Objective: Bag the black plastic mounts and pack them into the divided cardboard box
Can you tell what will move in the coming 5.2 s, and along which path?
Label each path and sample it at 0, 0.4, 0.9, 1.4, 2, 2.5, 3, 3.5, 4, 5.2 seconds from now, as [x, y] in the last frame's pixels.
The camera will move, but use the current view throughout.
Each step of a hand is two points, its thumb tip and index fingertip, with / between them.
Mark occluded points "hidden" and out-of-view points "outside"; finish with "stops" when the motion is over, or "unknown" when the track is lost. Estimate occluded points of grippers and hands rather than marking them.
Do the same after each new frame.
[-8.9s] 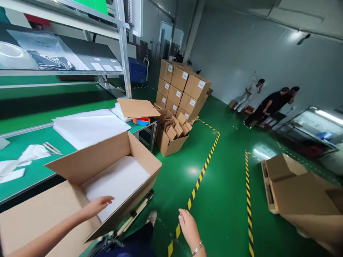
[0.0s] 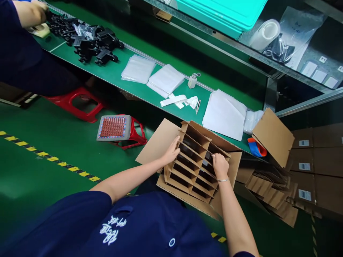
cardboard grid divider: [196, 163] [194, 165] [195, 164] [195, 167] [191, 165] [194, 165] [191, 166] [189, 169] [190, 171] [194, 164]
left hand: [179, 149]/[180, 137] [178, 151]/[181, 141] [175, 153]/[179, 144] [176, 155]/[180, 146] [192, 131]/[193, 132] [194, 131]/[194, 131] [183, 153]/[181, 143] [180, 151]/[181, 143] [180, 152]/[182, 144] [190, 139]/[190, 137]
right hand: [213, 155]/[214, 158] [213, 155]/[214, 159] [211, 147]/[210, 145] [212, 148]/[212, 148] [204, 142]/[204, 143] [205, 142]/[205, 144] [187, 134]/[189, 131] [185, 131]/[186, 132] [184, 137]/[188, 137] [188, 137]/[190, 135]

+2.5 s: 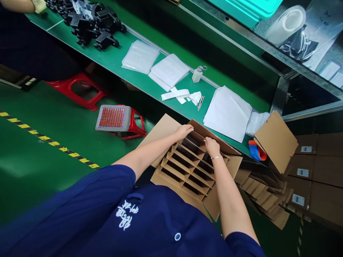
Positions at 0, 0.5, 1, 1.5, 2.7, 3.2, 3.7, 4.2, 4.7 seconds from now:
left hand: [193, 130]/[194, 130] [180, 151]/[179, 141] [177, 149]/[180, 141] [177, 149]/[180, 142] [189, 136]/[189, 135] [191, 140]/[191, 137] [189, 139]/[189, 137] stops
right hand: [204, 142]/[204, 143] [186, 132]/[188, 129] [184, 128]/[185, 130] [183, 135]/[187, 135] [187, 135]/[189, 133] [192, 136]/[193, 134] [187, 134]/[189, 131] [188, 136]/[189, 133] [184, 134]/[184, 131]

